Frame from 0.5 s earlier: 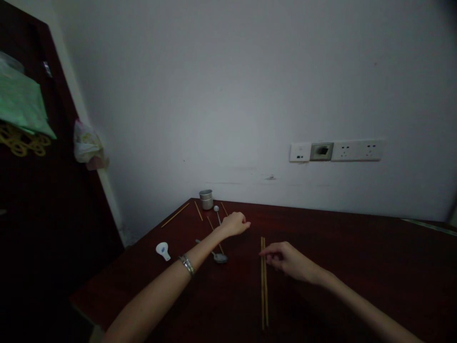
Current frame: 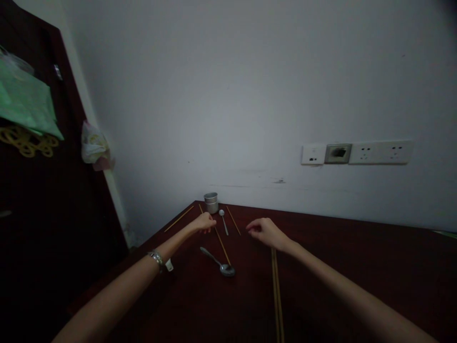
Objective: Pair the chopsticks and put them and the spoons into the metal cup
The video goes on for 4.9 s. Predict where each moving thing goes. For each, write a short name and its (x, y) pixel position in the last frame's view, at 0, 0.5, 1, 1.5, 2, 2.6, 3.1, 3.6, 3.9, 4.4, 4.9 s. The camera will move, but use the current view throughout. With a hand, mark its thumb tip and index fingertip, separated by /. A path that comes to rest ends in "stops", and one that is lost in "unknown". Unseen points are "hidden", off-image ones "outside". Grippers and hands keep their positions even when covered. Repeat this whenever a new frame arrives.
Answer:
reddish-brown chopstick: (221, 242) (221, 242) (221, 242) (221, 236) (231, 220) (301, 235) (310, 248) (307, 253) (306, 258) (301, 253) (298, 253)
reddish-brown chopstick: (233, 220) (233, 220) (233, 218) (239, 219) (261, 209) (320, 239) (320, 253) (315, 257) (315, 262) (308, 254) (304, 255)
left hand: (216, 224)/(213, 229) (219, 232)/(215, 236) (221, 235)/(216, 238) (220, 225)/(216, 231) (228, 208)/(224, 216) (291, 213)/(286, 223) (302, 224)/(301, 233) (303, 225)/(301, 234) (303, 227)/(300, 235) (299, 225)/(295, 234) (298, 229)/(294, 236)
right hand: (253, 232)/(247, 231) (238, 219)/(237, 218) (236, 223)/(235, 221) (240, 221)/(240, 220) (262, 212)/(260, 215) (313, 243)/(311, 241) (311, 255)/(306, 252) (308, 260)/(305, 258) (308, 263)/(306, 263) (307, 250)/(309, 248) (296, 244)/(297, 246)

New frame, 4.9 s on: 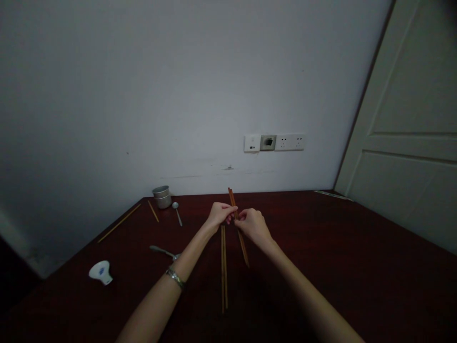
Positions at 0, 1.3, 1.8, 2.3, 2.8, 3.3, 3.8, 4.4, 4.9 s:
reddish-brown chopstick: (238, 227) (234, 270) (233, 270) (232, 270) stops
reddish-brown chopstick: (240, 228) (237, 273) (236, 273) (235, 273) stops
left hand: (239, 208)/(236, 214) (220, 216)/(221, 222) (219, 217)/(221, 224) (218, 218)/(220, 224) (218, 219)/(220, 225) (217, 220)/(219, 226) (217, 220)/(219, 227) (217, 221)/(219, 227) (210, 200)/(214, 206)
right hand: (237, 220)/(237, 221) (234, 260)/(232, 253) (234, 259)/(233, 252) (232, 256)/(234, 251) (232, 249)/(234, 250) (231, 248)/(233, 249) (231, 248)/(231, 250) (235, 238)/(234, 243) (233, 221)/(231, 218)

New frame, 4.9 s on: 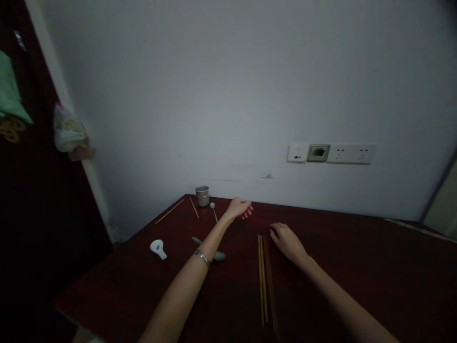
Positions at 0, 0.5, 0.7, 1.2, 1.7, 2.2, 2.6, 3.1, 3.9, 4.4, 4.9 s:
light bamboo chopstick: (170, 212) (170, 212) (170, 212) (170, 211) (171, 211) (171, 201) (187, 175) (242, 186) (274, 225) (278, 229) (276, 229)
light bamboo chopstick: (194, 208) (194, 208) (194, 208) (194, 205) (193, 205) (200, 208) (224, 205) (276, 207) (288, 233) (284, 236) (283, 234)
left hand: (250, 204)/(253, 211) (178, 199)/(176, 204) (163, 209)/(161, 212) (171, 212)/(167, 213) (169, 212)/(170, 214) (170, 206)/(168, 207) (188, 181)/(188, 181) (243, 191)/(244, 192) (275, 230)/(273, 227) (280, 234)/(278, 231) (279, 234)/(276, 232)
right hand: (273, 231)/(270, 227) (216, 208)/(217, 210) (206, 208)/(207, 207) (194, 209)/(195, 208) (197, 208)/(196, 209) (201, 211)/(202, 207) (227, 210)/(229, 213) (273, 212)/(273, 214) (283, 239)/(284, 238) (279, 241)/(280, 240) (279, 241)/(279, 240)

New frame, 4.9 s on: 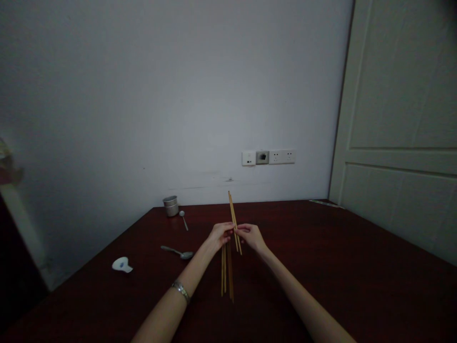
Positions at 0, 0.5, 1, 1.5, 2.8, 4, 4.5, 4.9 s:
light bamboo chopstick: (233, 221) (233, 223) (232, 227) (229, 231) (237, 239) (239, 243) (241, 260) (238, 262)
light bamboo chopstick: (236, 223) (236, 224) (235, 228) (232, 234) (240, 241) (241, 246) (244, 264) (242, 265)
left hand: (235, 225)/(234, 224) (236, 226)/(235, 224) (233, 218)/(232, 223) (231, 218)/(228, 224) (239, 224)/(237, 229) (242, 226)/(238, 232) (221, 220)/(222, 228) (221, 222)/(222, 229)
right hand: (234, 230)/(236, 229) (234, 230)/(235, 229) (233, 232)/(234, 231) (231, 238)/(231, 239) (236, 233)/(237, 233) (233, 235)/(242, 231) (237, 254)/(241, 244) (236, 255)/(238, 245)

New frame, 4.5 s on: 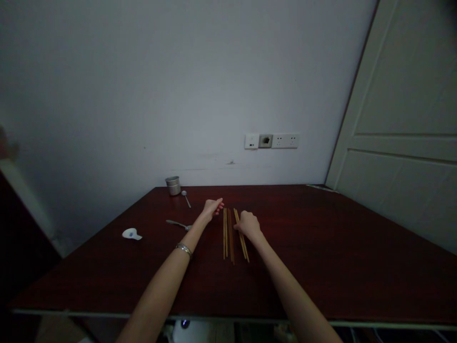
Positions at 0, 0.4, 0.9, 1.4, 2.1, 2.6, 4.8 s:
left hand: (222, 199)/(223, 206) (222, 200)/(223, 207) (222, 202)/(223, 208) (222, 203)/(224, 209) (223, 204)/(225, 210) (223, 204)/(224, 209) (194, 194)/(192, 193)
right hand: (237, 227)/(241, 220) (236, 228)/(238, 220) (236, 228)/(238, 221) (236, 228)/(237, 222) (236, 229)/(235, 223) (247, 209)/(249, 208) (251, 213)/(252, 209)

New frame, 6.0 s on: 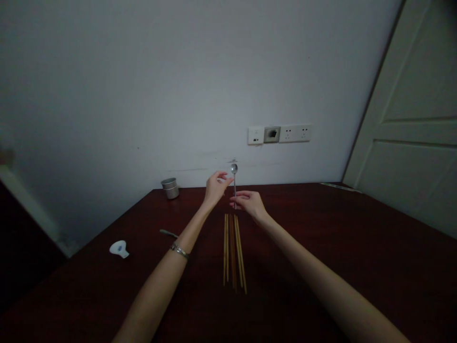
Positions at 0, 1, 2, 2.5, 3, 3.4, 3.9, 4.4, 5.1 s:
slim long-handled metal spoon: (235, 186) (246, 207) (252, 231) (249, 241) stops
left hand: (232, 179)/(229, 175) (253, 200)/(250, 202) (229, 198)/(229, 206) (221, 201)/(222, 208) (222, 202)/(223, 209) (221, 203)/(223, 210) (221, 204)/(224, 211) (222, 204)/(224, 211) (199, 198)/(198, 200)
right hand: (233, 198)/(234, 195) (246, 183)/(250, 177) (245, 206)/(247, 204) (240, 215)/(243, 214) (239, 218)/(241, 217) (240, 219)/(241, 219) (240, 219)/(241, 219) (252, 210)/(252, 210) (259, 208)/(257, 211)

